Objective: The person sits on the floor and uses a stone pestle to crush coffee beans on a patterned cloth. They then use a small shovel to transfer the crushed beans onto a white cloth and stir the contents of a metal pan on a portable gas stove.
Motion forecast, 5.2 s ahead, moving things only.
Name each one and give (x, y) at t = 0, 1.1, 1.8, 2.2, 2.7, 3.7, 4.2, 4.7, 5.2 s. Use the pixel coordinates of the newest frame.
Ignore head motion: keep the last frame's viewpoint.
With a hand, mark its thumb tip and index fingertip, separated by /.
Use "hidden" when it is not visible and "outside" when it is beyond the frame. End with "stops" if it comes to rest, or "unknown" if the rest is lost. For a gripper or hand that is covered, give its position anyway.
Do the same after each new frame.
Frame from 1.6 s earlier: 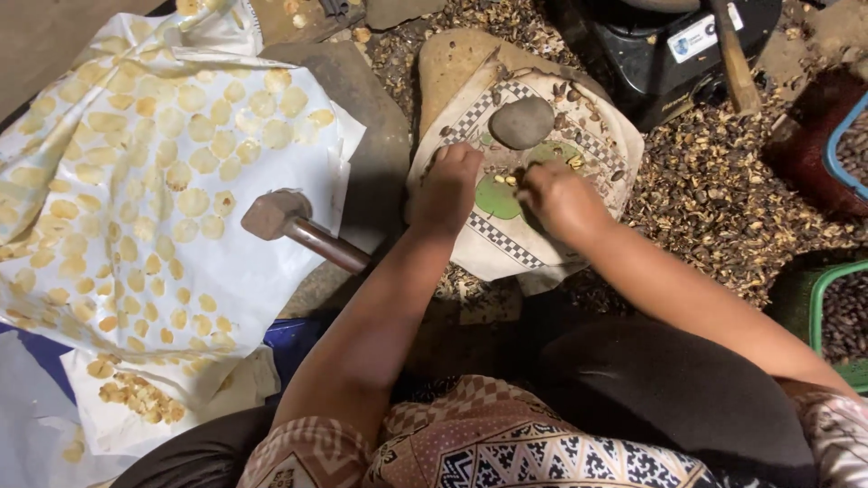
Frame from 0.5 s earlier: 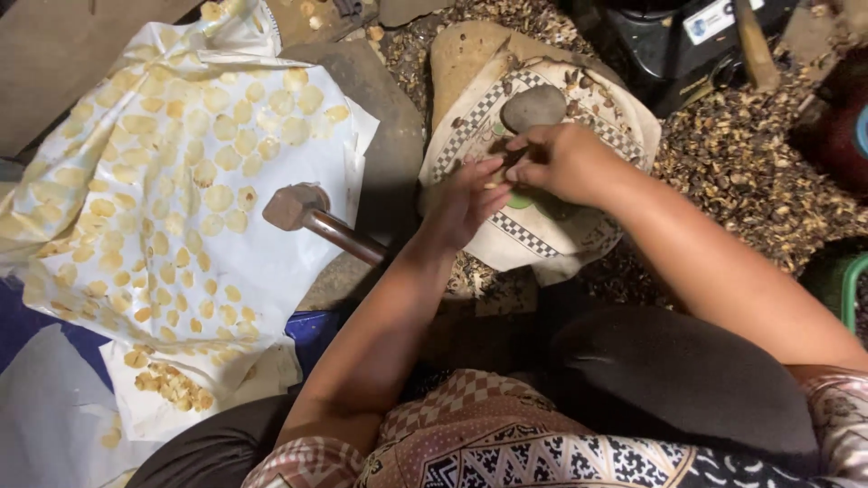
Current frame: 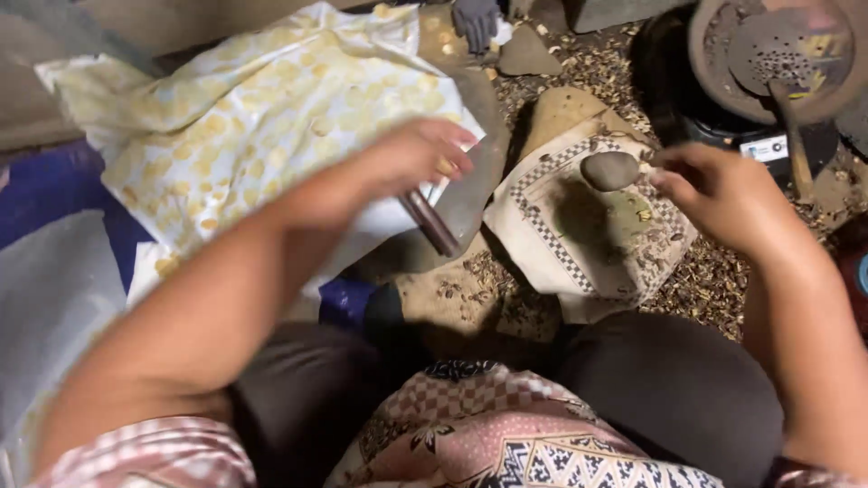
square-headed metal hammer: (423, 217) (472, 92) (442, 117) (451, 124) (429, 106) (410, 132) (401, 121) (386, 135) (388, 154)
left hand: (448, 157)/(473, 145) (426, 165)/(426, 165) (344, 161)/(343, 152) (347, 154)/(346, 151) (395, 158)/(386, 161) (339, 161)/(341, 157) (374, 169)/(365, 154) (327, 171)/(321, 167) (323, 171)/(316, 175)
right hand: (661, 186)/(666, 166) (456, 124)/(462, 135) (428, 143)/(461, 132) (444, 153)/(471, 144) (424, 146)/(431, 130) (410, 160)/(435, 148) (402, 160)/(405, 139) (391, 165)/(417, 153) (396, 183)/(418, 168)

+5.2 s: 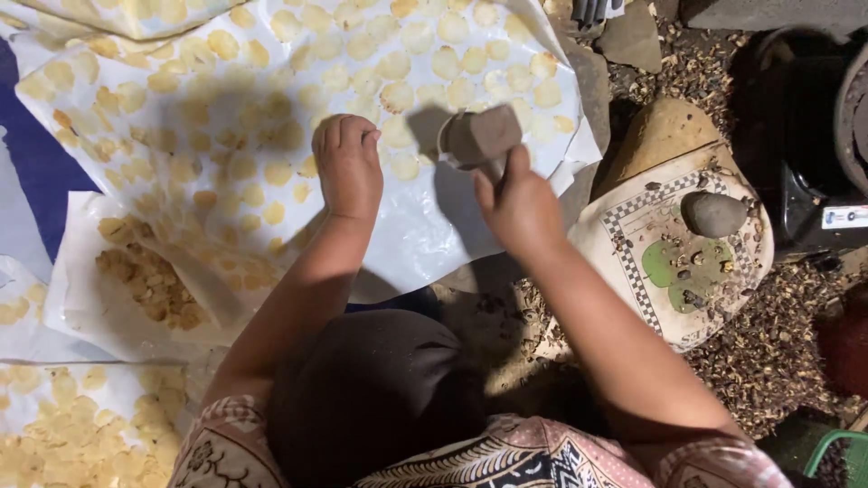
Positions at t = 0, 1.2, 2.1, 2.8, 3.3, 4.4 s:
square-headed metal hammer: (483, 141) (574, 156) (562, 132) (573, 177) stops
large white plastic sheet with yellow chips: (287, 133) (319, 130) (295, 107) (412, 84) stops
left hand: (381, 129)/(373, 133) (437, 122)/(429, 81) (429, 121)/(395, 54) (435, 166)/(432, 69) (487, 399)/(552, 335) (509, 347)/(519, 290)
right hand: (477, 178)/(507, 167) (561, 188)/(583, 178) (546, 161)/(571, 168) outside (864, 321)/outside (834, 304)/(834, 287)

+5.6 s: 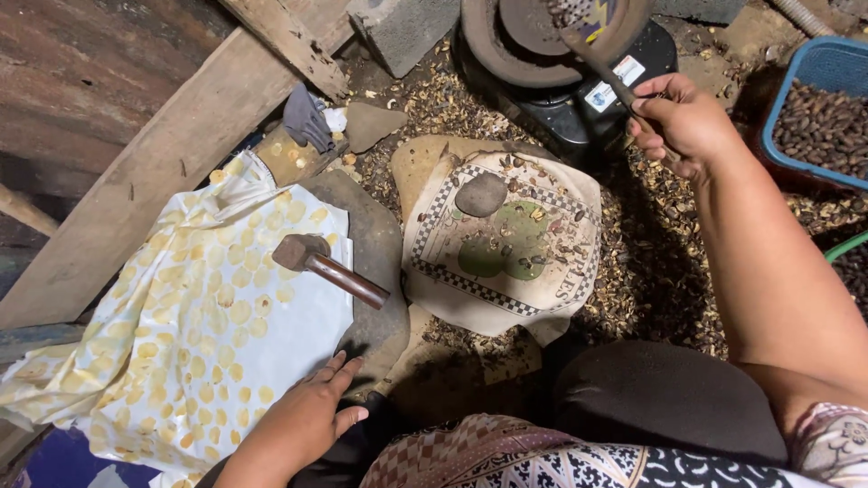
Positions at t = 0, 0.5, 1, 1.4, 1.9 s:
perforated ladle with wooden handle: (580, 46) (585, 38) (566, 51) (564, 54) (554, 55)
left hand: (360, 412)/(352, 364) (359, 414)/(352, 365) (354, 463)/(371, 408) (388, 390)/(395, 357) (426, 144)/(443, 132)

